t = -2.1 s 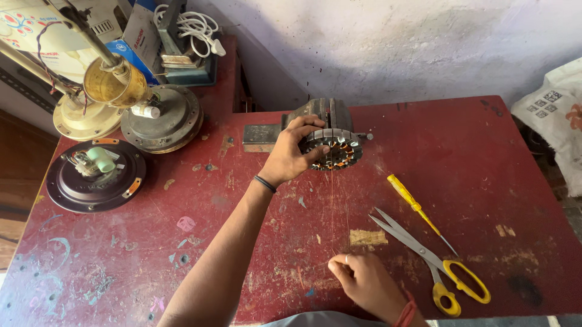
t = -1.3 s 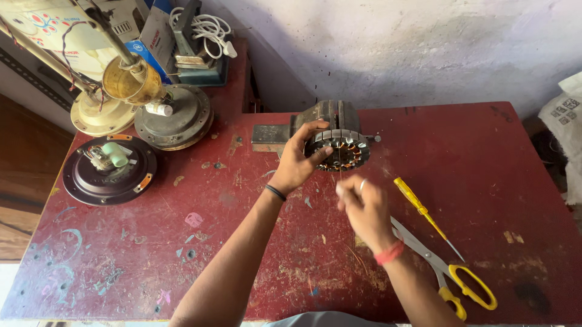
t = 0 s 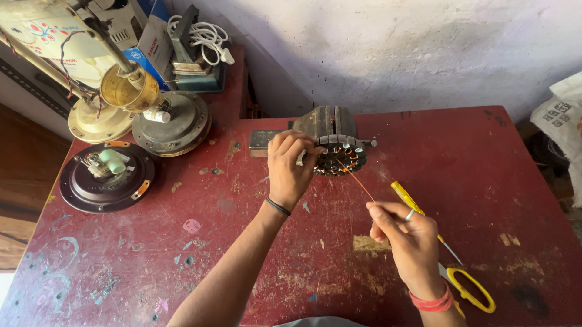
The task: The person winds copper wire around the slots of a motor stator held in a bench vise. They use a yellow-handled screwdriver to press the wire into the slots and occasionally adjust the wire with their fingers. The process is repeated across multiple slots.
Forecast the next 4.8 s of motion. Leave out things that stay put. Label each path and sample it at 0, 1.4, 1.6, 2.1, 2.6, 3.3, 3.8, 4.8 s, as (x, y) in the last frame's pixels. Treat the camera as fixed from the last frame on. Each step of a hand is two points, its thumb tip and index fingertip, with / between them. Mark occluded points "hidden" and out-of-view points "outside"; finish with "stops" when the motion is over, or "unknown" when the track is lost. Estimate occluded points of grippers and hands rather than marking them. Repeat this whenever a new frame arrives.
thin copper wire: (361, 186) (356, 170) (348, 178) (349, 195) (343, 204) (338, 207) (344, 201) (333, 181)
left hand: (322, 148)/(311, 151) (316, 157)/(331, 132) (320, 156)/(333, 137) (317, 154)/(327, 141) (335, 159)/(330, 138) (326, 159)/(325, 129) (333, 157)/(327, 133) (331, 155)/(324, 133)
right hand: (377, 211)/(369, 205) (364, 178)/(366, 171) (355, 192)/(356, 185) (355, 223)/(355, 216) (350, 247)/(345, 240) (352, 258)/(349, 246) (368, 237)/(370, 215) (336, 179)/(331, 181)

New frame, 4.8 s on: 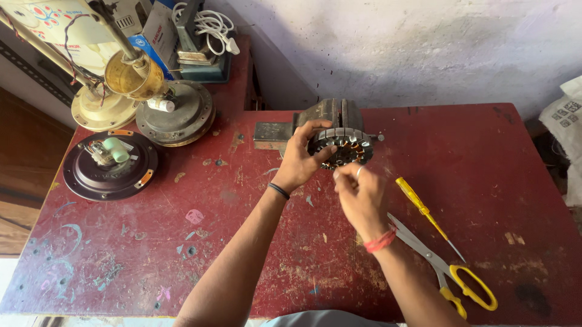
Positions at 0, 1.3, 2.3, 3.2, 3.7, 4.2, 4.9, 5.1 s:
round slotted motor stator: (341, 149) (339, 151) (340, 150) (340, 151) (335, 147) (331, 141) (336, 150) (336, 151)
thin copper wire: (337, 176) (367, 156) (351, 181) (343, 205) (335, 198) stops
left hand: (336, 150)/(329, 127) (330, 152)/(317, 140) (321, 133)/(339, 130) (318, 154)/(331, 129) (298, 136)/(318, 109) (315, 149)/(321, 114) (333, 149)/(327, 125) (334, 150)/(327, 124)
right hand: (340, 174)/(336, 176) (371, 173)/(369, 169) (360, 190)/(358, 188) (344, 254)/(344, 257) (371, 182)/(380, 156) (335, 148)/(336, 119) (338, 155)/(341, 131) (334, 160)/(337, 126)

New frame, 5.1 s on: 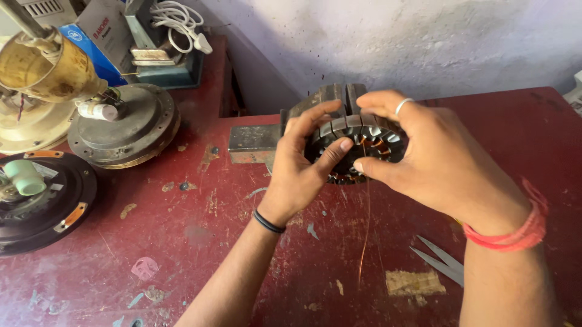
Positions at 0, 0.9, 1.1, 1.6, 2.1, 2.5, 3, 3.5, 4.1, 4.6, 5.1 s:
round slotted motor stator: (357, 148) (352, 150) (353, 148) (342, 148) (345, 147) (351, 151) (352, 149) (353, 149) (351, 147) (351, 148) (340, 148)
thin copper wire: (366, 233) hidden hidden (376, 209) (395, 217) (388, 242) (372, 220) (357, 200) (366, 224) (389, 231) (360, 201)
left hand: (351, 147)/(338, 105) (340, 166)/(362, 139) (343, 174)/(359, 156) (340, 148)/(315, 121) (348, 147)/(346, 106) (336, 154)/(352, 121) (339, 156)/(347, 118) (346, 153)/(349, 114) (340, 149)/(353, 118) (332, 167)/(347, 164) (319, 156)/(351, 123)
right hand: (357, 163)/(359, 101) (349, 224)/(363, 237) (319, 289)/(330, 288) (369, 122)/(386, 102) (378, 156)/(373, 138) (365, 192)/(363, 181) (352, 270)/(347, 265) (288, 326)/(297, 311) (351, 172)/(358, 173) (373, 185)/(363, 169) (358, 129)/(360, 118)

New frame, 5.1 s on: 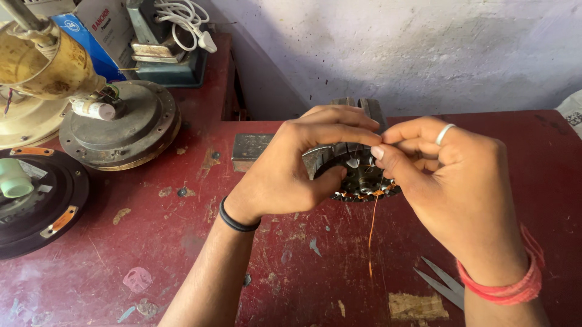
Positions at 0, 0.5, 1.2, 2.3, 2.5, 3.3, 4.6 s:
round slotted motor stator: (360, 169) (359, 170) (363, 168) (369, 169) (371, 170) (366, 166) (352, 182)
thin copper wire: (373, 223) (378, 224) (399, 232) (352, 218) (353, 220) (359, 230) hidden
left hand: (336, 176)/(375, 145) (332, 171)/(370, 139) (352, 168)/(361, 136) (358, 171)/(370, 135) (360, 173)/(368, 137) (350, 184)/(352, 142) (334, 257)/(351, 261)
right hand: (380, 150)/(383, 138) (381, 155)/(382, 128) (397, 154)/(400, 140) (362, 295)/(367, 298) outside/(345, 325) (367, 178)/(373, 141) (355, 174)/(361, 153)

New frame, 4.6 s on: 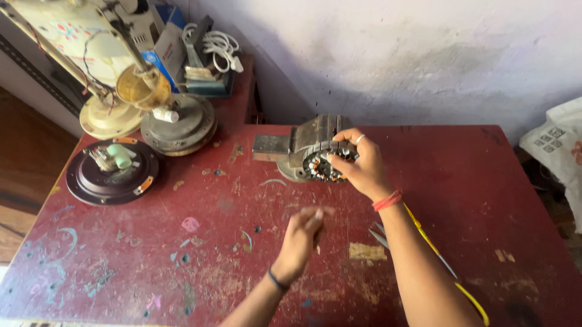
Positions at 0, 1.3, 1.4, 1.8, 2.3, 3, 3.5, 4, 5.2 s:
thin copper wire: hidden hidden hidden (320, 238) (336, 225) (329, 217) (330, 206) (325, 213) (332, 203)
left hand: (317, 211)/(330, 215) (194, 291)/(194, 271) (168, 283)/(168, 256) (295, 199)/(308, 178) (329, 183)/(332, 174) (329, 172)/(335, 154) (316, 169)/(326, 138) (317, 170)/(322, 145) (312, 156)/(333, 140)
right hand: (331, 156)/(336, 142) (335, 160)/(340, 144) (344, 156)/(352, 140) (330, 177)/(333, 175) (339, 202)/(336, 197) (339, 160)/(336, 151) (338, 168)/(339, 163) (345, 162)/(344, 154) (347, 174)/(345, 162)

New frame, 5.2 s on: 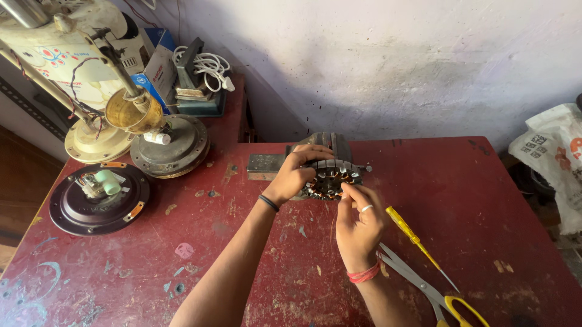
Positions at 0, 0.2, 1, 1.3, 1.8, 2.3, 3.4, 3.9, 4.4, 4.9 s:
thin copper wire: (332, 223) (330, 208) (333, 235) (332, 235) (315, 306) stops
yellow-handled screwdriver: (415, 239) (415, 239) (415, 239) (415, 239) (415, 239) (415, 241) (357, 152) (337, 147) (363, 156) (441, 198)
left hand: (310, 176)/(330, 160) (309, 172)/(328, 163) (332, 181)/(331, 162) (331, 183)/(330, 165) (333, 183)/(329, 167) (328, 186)/(327, 164) (328, 185)/(329, 164) (327, 185)/(329, 165) (331, 184)/(330, 164) (333, 184)/(328, 165)
right hand: (346, 194)/(343, 183) (341, 207)/(338, 196) (338, 299)/(334, 294) (358, 279)/(358, 267) (376, 260)/(379, 252) (428, 257)/(433, 249) (341, 167)/(342, 162) (330, 164)/(331, 162) (345, 168)/(341, 168) (427, 218)/(426, 212)

